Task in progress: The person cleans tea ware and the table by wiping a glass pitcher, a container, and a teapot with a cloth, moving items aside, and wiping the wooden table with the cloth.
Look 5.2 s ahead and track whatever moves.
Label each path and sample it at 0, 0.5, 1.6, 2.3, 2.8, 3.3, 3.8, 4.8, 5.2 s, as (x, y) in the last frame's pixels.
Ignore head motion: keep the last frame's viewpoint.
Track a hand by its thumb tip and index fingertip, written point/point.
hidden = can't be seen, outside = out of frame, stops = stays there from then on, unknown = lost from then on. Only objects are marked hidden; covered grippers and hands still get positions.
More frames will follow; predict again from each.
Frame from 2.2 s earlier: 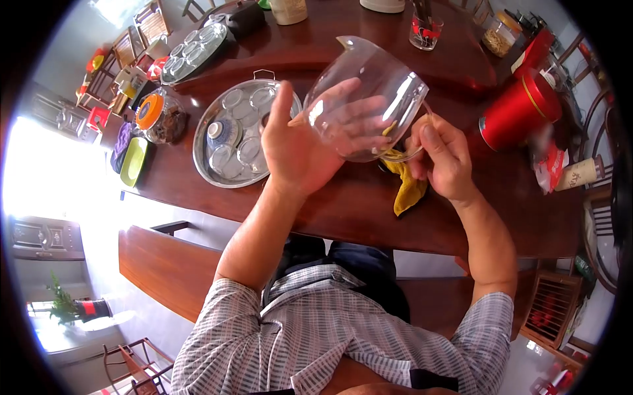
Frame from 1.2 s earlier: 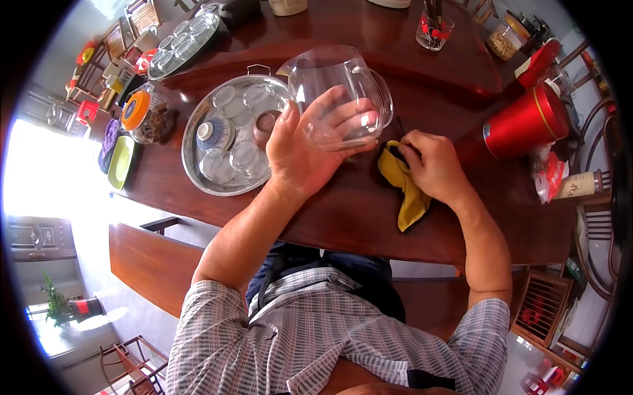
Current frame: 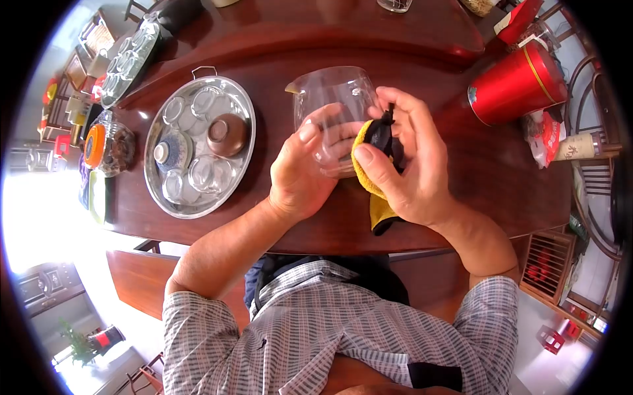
clear glass pitcher: (336, 118) (329, 118) (327, 117) (314, 108) (299, 100) (305, 100) (322, 107) (328, 109) (318, 104)
yellow and grey cloth: (378, 168) (382, 181) (381, 183) (416, 130) (376, 139) (415, 118) (375, 124) (407, 123) (365, 126)
left hand: (302, 121)/(350, 109) (292, 123)/(336, 103) (285, 120)/(336, 101) (262, 119)/(328, 90) (257, 115)/(306, 83) (265, 111)/(312, 85) (303, 125)/(324, 94) (276, 108)/(341, 100) (267, 104)/(334, 103)
right hand: (356, 152)/(382, 97) (373, 149)/(372, 87) (371, 151)/(375, 100) (486, 63)/(461, 32) (374, 140)/(403, 128) (447, 75)/(439, 95) (353, 164)/(387, 95) (443, 108)/(407, 96) (347, 190)/(347, 125)

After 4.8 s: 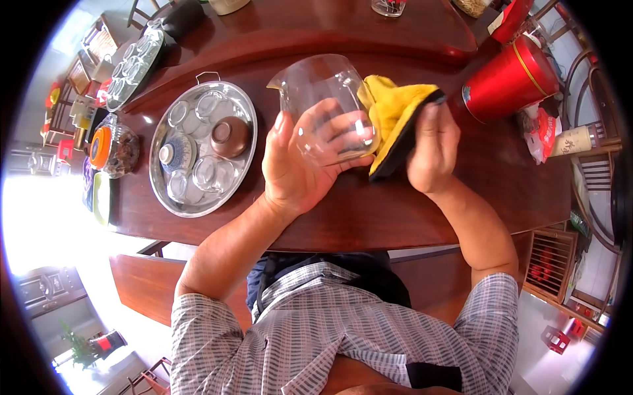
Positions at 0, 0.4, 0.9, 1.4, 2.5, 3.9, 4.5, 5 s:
clear glass pitcher: (324, 109) (316, 105) (333, 116) (328, 116) outside outside stops
yellow and grey cloth: (398, 118) (358, 122) (369, 128) (362, 128) (385, 105) (382, 103) (375, 106) (372, 112)
red-patterned glass holding tea tools: (389, 6) (389, 6) (389, 6) (389, 6) (389, 6) (389, 6) outside outside
left hand: (275, 108)/(337, 100) (268, 105)/(331, 104) (279, 105)/(348, 122) (270, 106)/(345, 129) outside (284, 7)/outside (412, 12)/outside outside
right hand: (432, 103)/(398, 94) (344, 183)/(341, 121) (346, 156)/(363, 97) (325, 179)/(358, 90) (379, 106)/(392, 100) (377, 110)/(386, 98) (374, 119)/(381, 103) (373, 124)/(379, 103)

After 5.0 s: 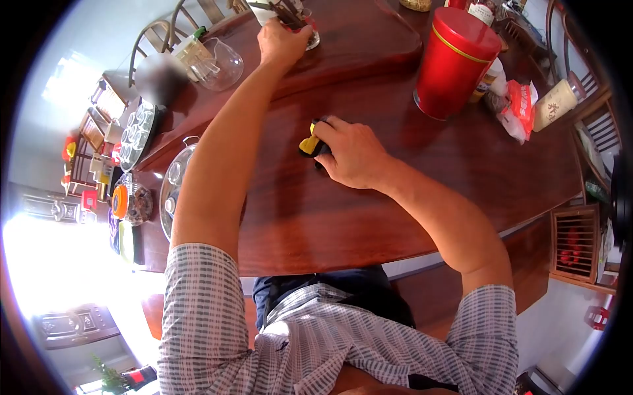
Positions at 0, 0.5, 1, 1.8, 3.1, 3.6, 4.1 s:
yellow and grey cloth: (313, 145) (313, 145) (313, 145) (312, 131) (318, 130) stops
red-patterned glass holding tea tools: (303, 32) (268, 42) (256, 44) stops
round metal tray with glass cups and bowls: (176, 186) (176, 186) (176, 186) (198, 196) (311, 52) (352, 23) (361, 25)
left hand: (312, 27)/(288, 27) (278, 39)/(252, 44) (210, 92)/(201, 91) (168, 215)/(170, 218) (263, 82)/(275, 75) (323, 38)/(322, 34) (334, 37)/(331, 39)
right hand: (317, 155)/(318, 136) (317, 156)/(319, 137) (317, 154)/(320, 138) (302, 160)/(311, 137) (307, 169)/(318, 152) stops

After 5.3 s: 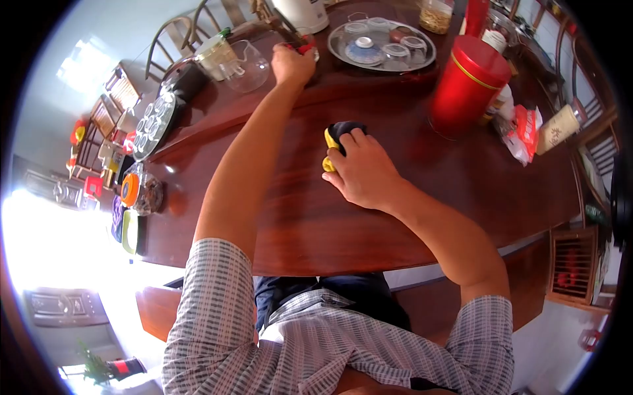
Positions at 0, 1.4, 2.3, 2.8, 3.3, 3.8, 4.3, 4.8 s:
yellow and grey cloth: (339, 137) (331, 138) (331, 139) (329, 123) (236, 149) (270, 163) (253, 174) (298, 174)
cream container with gold lid: (217, 57) (218, 58) (201, 88) (282, 145) (284, 153) (287, 161) stops
left hand: (312, 49)/(285, 47) (220, 65)/(196, 78) (213, 85)/(202, 79) (295, 177)/(258, 128) (299, 191)/(277, 142) (296, 191)/(269, 138) (295, 197)/(282, 157) (296, 195)/(274, 143)
right hand: (326, 175)/(335, 160) (326, 170)/(328, 152) (348, 141)/(344, 130) (351, 112)/(346, 101) (246, 186)/(231, 162) (277, 201)/(263, 176) (252, 166)/(248, 143) (309, 180)/(304, 157)

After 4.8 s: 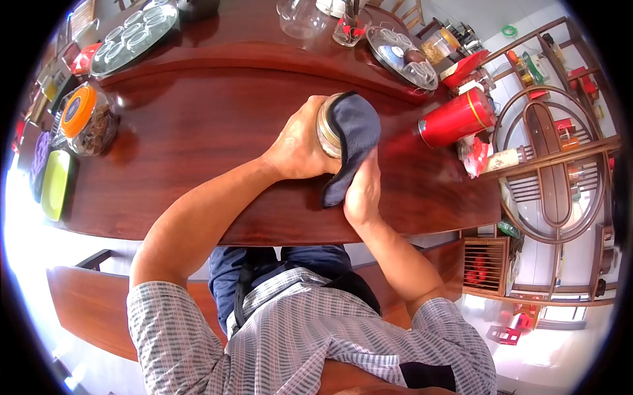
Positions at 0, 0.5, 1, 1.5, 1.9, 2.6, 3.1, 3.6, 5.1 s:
yellow and grey cloth: (352, 138) (356, 131) (349, 117) (337, 110) (331, 124) (346, 135) (321, 143) (344, 113) (336, 138)
cream container with gold lid: (331, 125) (334, 111) (316, 107) (307, 83) (313, 97) (332, 95) (310, 84) (273, 63) (308, 92)
left hand: (351, 158)/(338, 101) (358, 149)/(346, 91) (318, 118)/(328, 83) (313, 78)/(309, 70) (316, 83)/(315, 77) (336, 105)/(305, 50) (338, 119)/(304, 56) (247, 39)/(267, 40) (275, 59)/(314, 65)
right hand: (375, 147)/(357, 124) (360, 141)/(387, 99) (343, 89)/(314, 84) (306, 136)/(329, 88) (355, 94)/(321, 97) (362, 96)/(332, 87) (341, 106)/(309, 106) (360, 101)/(339, 97) (309, 142)/(337, 109)

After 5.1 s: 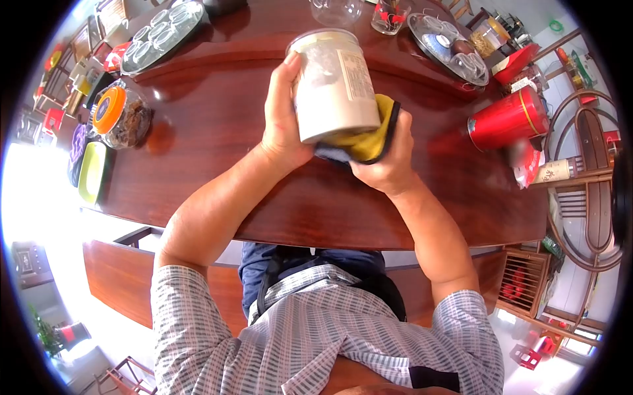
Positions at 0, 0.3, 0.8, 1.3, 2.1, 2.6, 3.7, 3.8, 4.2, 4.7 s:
yellow and grey cloth: (368, 138) (381, 145) (379, 138) (392, 165) (376, 138) (387, 154) (367, 145) (391, 152) (377, 155) (376, 143)
cream container with gold lid: (333, 87) (334, 86) (356, 95) (353, 117) (356, 103) (345, 109) (351, 104) (362, 115) (326, 90) (302, 64)
left hand: (291, 53)/(341, 56) (295, 52)/(343, 58) (367, 102)/(349, 75) (331, 97)/(341, 65) (312, 79)/(342, 80) (287, 64)/(333, 67) (364, 111)/(353, 74) (370, 126)/(361, 78) (275, 59)/(313, 47) (257, 36)/(293, 39)
right hand: (339, 141)/(368, 106) (360, 137)/(371, 102) (389, 96)/(370, 91) (337, 165)/(351, 108) (388, 106)/(367, 98) (349, 139)/(345, 95) (393, 91)/(359, 88) (399, 97)/(360, 89) (346, 144)/(345, 110) (350, 125)/(351, 108)

